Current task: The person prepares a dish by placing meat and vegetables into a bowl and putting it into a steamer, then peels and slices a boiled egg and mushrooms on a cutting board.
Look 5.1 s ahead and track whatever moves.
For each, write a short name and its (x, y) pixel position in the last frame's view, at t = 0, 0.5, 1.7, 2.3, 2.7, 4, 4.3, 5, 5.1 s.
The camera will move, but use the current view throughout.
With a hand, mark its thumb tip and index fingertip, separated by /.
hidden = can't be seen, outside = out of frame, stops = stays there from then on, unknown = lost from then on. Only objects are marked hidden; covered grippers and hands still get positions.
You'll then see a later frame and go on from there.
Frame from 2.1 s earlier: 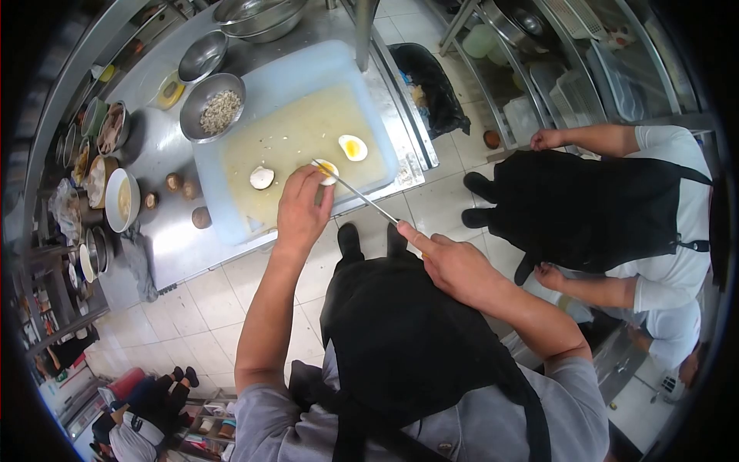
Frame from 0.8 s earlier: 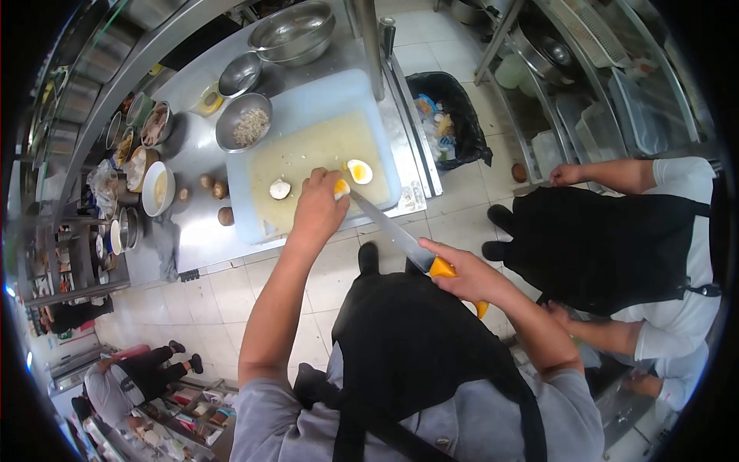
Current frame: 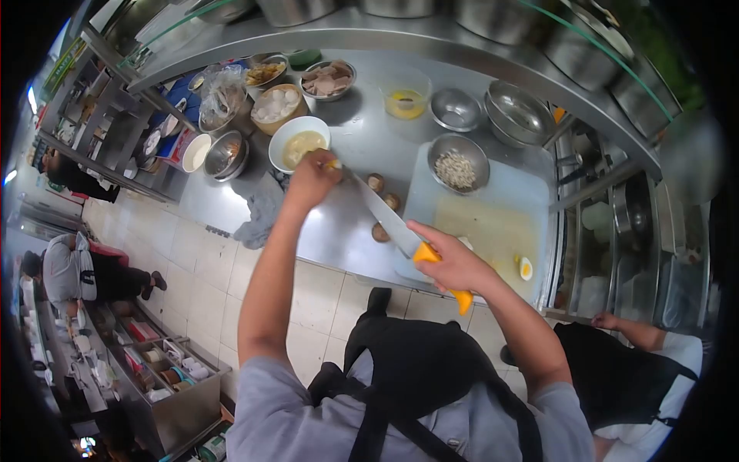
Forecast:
chef's knife with yellow handle: (406, 239) (509, 273) (541, 319) (546, 329) (540, 333) (338, 195) (348, 193) (515, 317) (519, 308)
boiled egg half: (334, 166) (312, 148) stops
boiled egg half: (525, 268) (525, 268) (529, 271) (529, 269) (526, 266) (301, 157) (295, 156) stops
gray cloth: (261, 211) (261, 211) (261, 211) (261, 211) (261, 211) (261, 211) (273, 202) (331, 230) (336, 235)
left hand: (338, 171)/(330, 158) (292, 142)/(283, 129) (525, 279)/(530, 269) (513, 272)/(524, 251) (528, 272)/(523, 249) (298, 153)/(295, 147) (268, 194)/(261, 184) (327, 217)/(321, 209) (324, 214)/(320, 208)
right hand: (422, 268)/(411, 225) (508, 313)/(519, 273) (539, 361)/(548, 332) (541, 364)/(551, 335) (539, 359)/(543, 331) (344, 212)/(337, 178) (362, 220)/(354, 181) (510, 349)/(525, 323) (520, 346)/(527, 322)

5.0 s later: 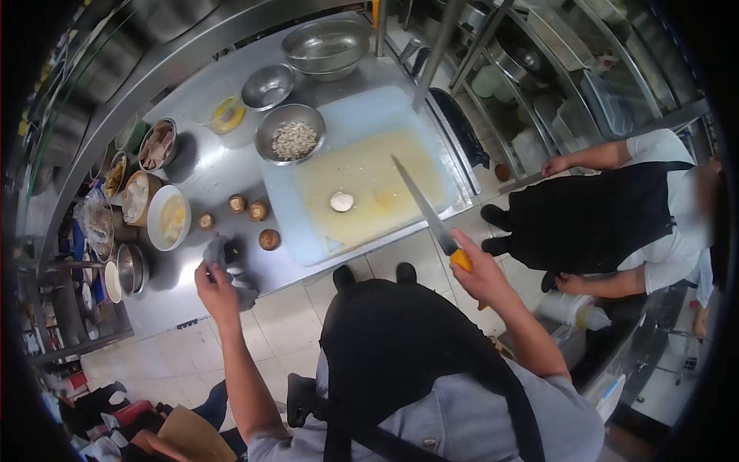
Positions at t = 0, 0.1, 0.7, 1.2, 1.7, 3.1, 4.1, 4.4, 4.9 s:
chef's knife with yellow handle: (440, 231) (437, 219) (490, 195) (498, 210) (345, 267) (435, 196) (427, 217) (416, 227) (407, 230)
gray cloth: (229, 270) (233, 272) (403, 145) (423, 195) (346, 293) (213, 291) stops
peeled white mushroom: (342, 201) (342, 201) (342, 201) (342, 201) (342, 201) (342, 201) (342, 201) (353, 199) (362, 198)
left hand: (216, 264)/(210, 260) (209, 264)/(206, 261) (389, 161)/(379, 139) (425, 216)/(423, 203) (332, 286)/(325, 271) (229, 251)/(231, 251) (233, 266)/(226, 256) (347, 214)/(351, 201) (358, 213)/(362, 207)
right hand: (458, 263)/(454, 230) (467, 253)/(455, 228) (497, 226)/(497, 198) (506, 238)/(506, 212) (413, 261)/(380, 261) (440, 228)/(446, 198) (443, 246)/(444, 229) (440, 260)/(440, 246) (442, 266)/(437, 251)

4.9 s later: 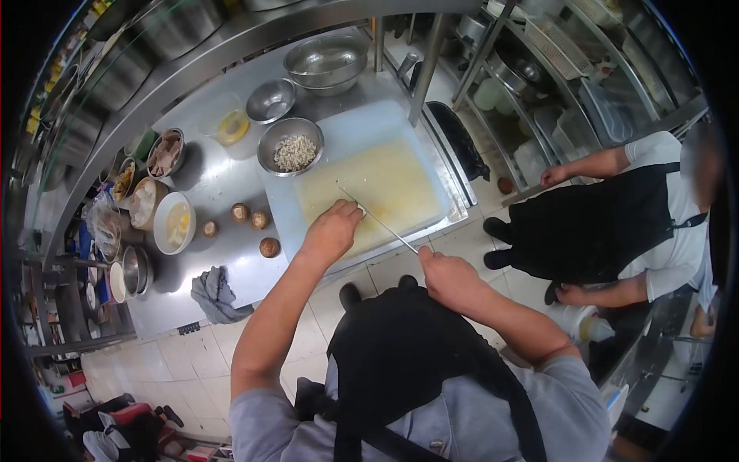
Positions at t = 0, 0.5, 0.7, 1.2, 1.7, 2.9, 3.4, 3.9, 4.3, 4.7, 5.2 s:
chef's knife with yellow handle: (400, 239) (395, 238) (393, 238) (390, 239) (390, 240) (387, 245) (406, 236) (424, 235) (425, 235) (420, 236) (428, 243)
left hand: (354, 223)/(357, 217) (349, 224)/(359, 215) (350, 224)/(357, 217) (349, 225)/(357, 216) (349, 225)/(356, 216) (345, 229)/(350, 220) (350, 226)/(356, 216) (358, 209)/(377, 199) (357, 212)/(368, 190) (352, 212)/(359, 184) (361, 218)/(373, 207)
right hand: (434, 274)/(430, 260) (427, 271)/(422, 258) (425, 273)/(420, 259) (425, 271)/(418, 259) (422, 271)/(418, 260) (421, 275)/(414, 260) (433, 272)/(429, 257) (443, 267)/(442, 250) (442, 268)/(441, 251) (440, 269)/(439, 252) (448, 275)/(448, 259)

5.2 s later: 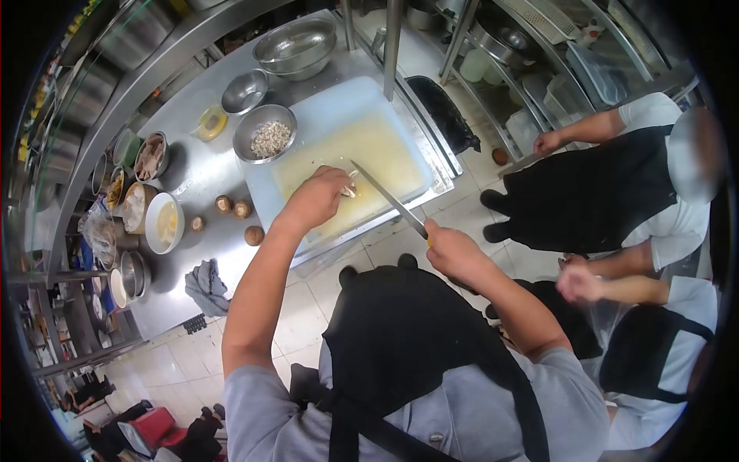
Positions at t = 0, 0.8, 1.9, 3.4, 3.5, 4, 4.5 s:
chef's knife with yellow handle: (410, 217) (414, 217) (404, 211) (416, 203) (416, 203) (407, 215) (398, 211)
left hand: (338, 197)/(350, 184) (333, 187)/(336, 177) (356, 200)/(358, 183) (369, 202)/(371, 192) (348, 199)/(348, 188) (343, 177)/(345, 173) (350, 186)/(351, 179)
right hand: (434, 249)/(433, 232) (440, 253)/(439, 236) (437, 242)/(431, 228) (449, 232)/(443, 221) (448, 234)/(442, 222) (435, 247)/(433, 231) (423, 247)/(424, 233)

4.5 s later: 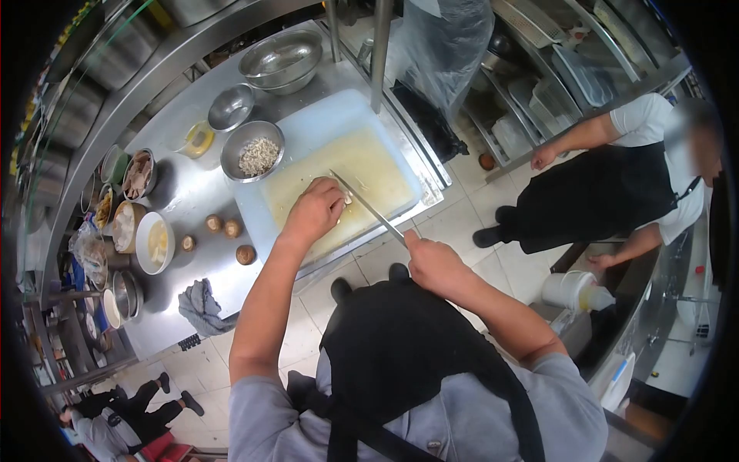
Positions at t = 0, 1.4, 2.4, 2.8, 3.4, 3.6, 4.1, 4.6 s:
left hand: (340, 202)/(341, 195) (341, 205)/(343, 200) (342, 208)/(335, 195) (333, 212)/(332, 200) (345, 216)/(348, 205) stops
right hand: (416, 261)/(416, 247) (403, 268)/(404, 257) (420, 259)/(413, 244) (424, 259)/(421, 246) (430, 264)/(427, 254) (419, 259)/(416, 247) stops

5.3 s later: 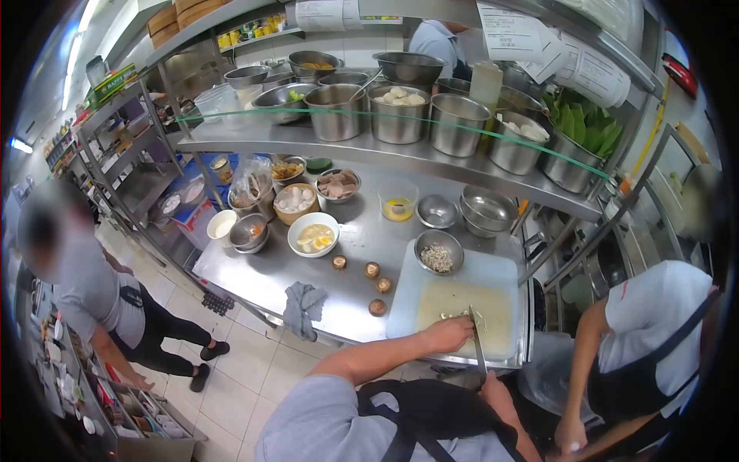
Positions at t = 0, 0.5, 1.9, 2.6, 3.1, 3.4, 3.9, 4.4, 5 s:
left hand: (465, 339)/(471, 333) (463, 339)/(467, 336) (465, 334)/(469, 330) (467, 335)/(471, 332) (466, 338)/(470, 332) (468, 337)/(470, 332) (466, 338)/(468, 333) (465, 339)/(469, 332) (454, 327)/(459, 322)

